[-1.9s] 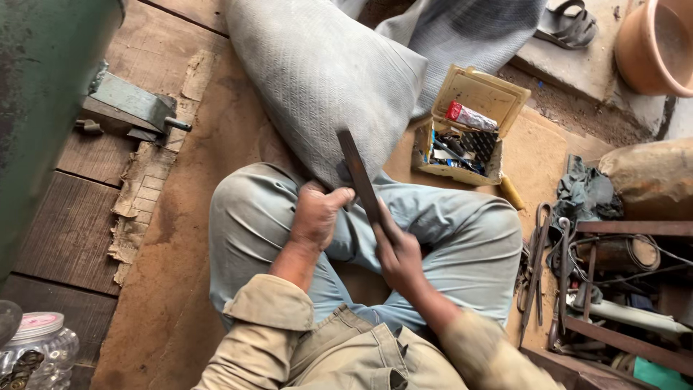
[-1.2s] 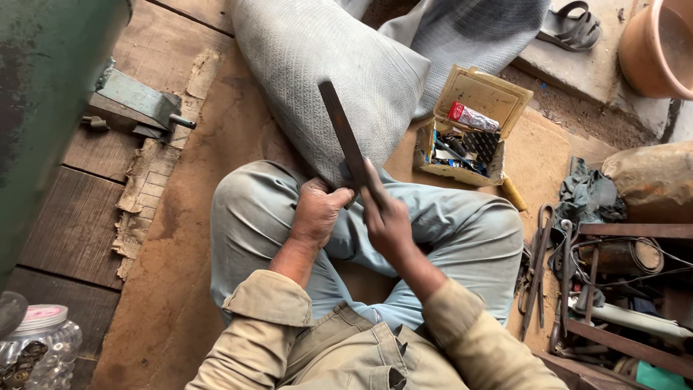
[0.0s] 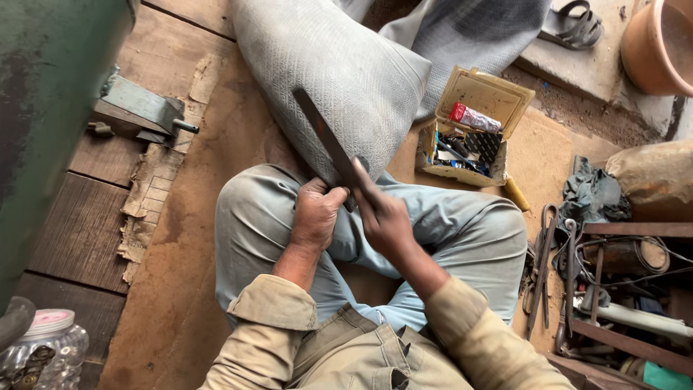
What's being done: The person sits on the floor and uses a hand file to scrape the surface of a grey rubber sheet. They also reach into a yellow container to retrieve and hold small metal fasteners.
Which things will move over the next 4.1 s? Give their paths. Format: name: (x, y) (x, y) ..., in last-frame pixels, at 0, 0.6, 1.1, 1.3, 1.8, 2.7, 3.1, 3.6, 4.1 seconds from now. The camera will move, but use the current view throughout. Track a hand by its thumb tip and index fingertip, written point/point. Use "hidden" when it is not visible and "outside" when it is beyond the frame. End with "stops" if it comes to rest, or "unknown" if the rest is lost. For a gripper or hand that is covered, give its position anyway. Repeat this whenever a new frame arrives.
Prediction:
flat metal hand file: (328, 141) (332, 136) (345, 169) (343, 119) (335, 134) (370, 192) (361, 130) (347, 119) (354, 157)
left hand: (346, 187)/(351, 181) (345, 188)/(347, 174) (342, 186)/(342, 168) (342, 188)/(341, 164) (343, 188)/(347, 167) (344, 191)/(348, 176) stops
right hand: (361, 197)/(361, 166) (360, 197)/(362, 166) (368, 218)/(369, 187) (365, 177)/(369, 147) (362, 183)/(364, 152) (391, 240)/(392, 209) (385, 186)/(387, 155) (373, 174)/(375, 142) (384, 204)/(382, 173)

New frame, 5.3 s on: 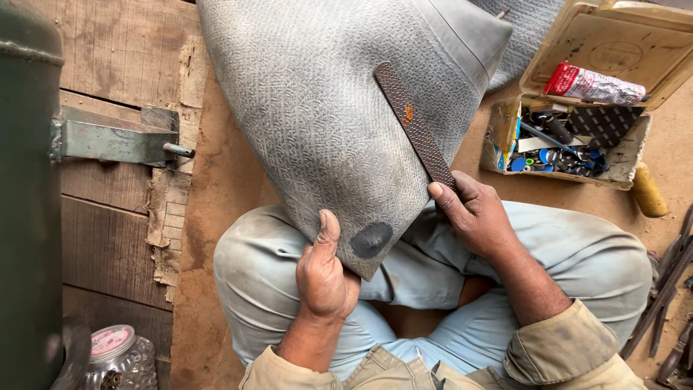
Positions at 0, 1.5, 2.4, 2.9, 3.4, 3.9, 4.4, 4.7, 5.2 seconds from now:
flat metal hand file: (417, 132) outside (451, 248) (399, 294) (391, 232) (537, 185) (648, 262) (600, 258) (588, 272)
grey rubber sheet with dark patch: (346, 108) (342, 129) (335, 129) (317, 142) (322, 126) (327, 134) (360, 117) (361, 123) (348, 125)
left hand: (323, 214)/(341, 189) (316, 234)/(347, 193) (310, 231)/(344, 193) (321, 241)/(347, 220) (323, 232)/(350, 217) (314, 246)/(345, 211) (310, 241)/(326, 194) (317, 239)/(310, 212) (287, 197)/(274, 167)
right hand: (433, 187)/(437, 194) outside/(692, 354) (455, 275)/(441, 287) (424, 331)/(431, 288) (415, 269)/(424, 227) (499, 211)/(495, 216) (603, 265)/(611, 268) (573, 272)/(583, 274) outside

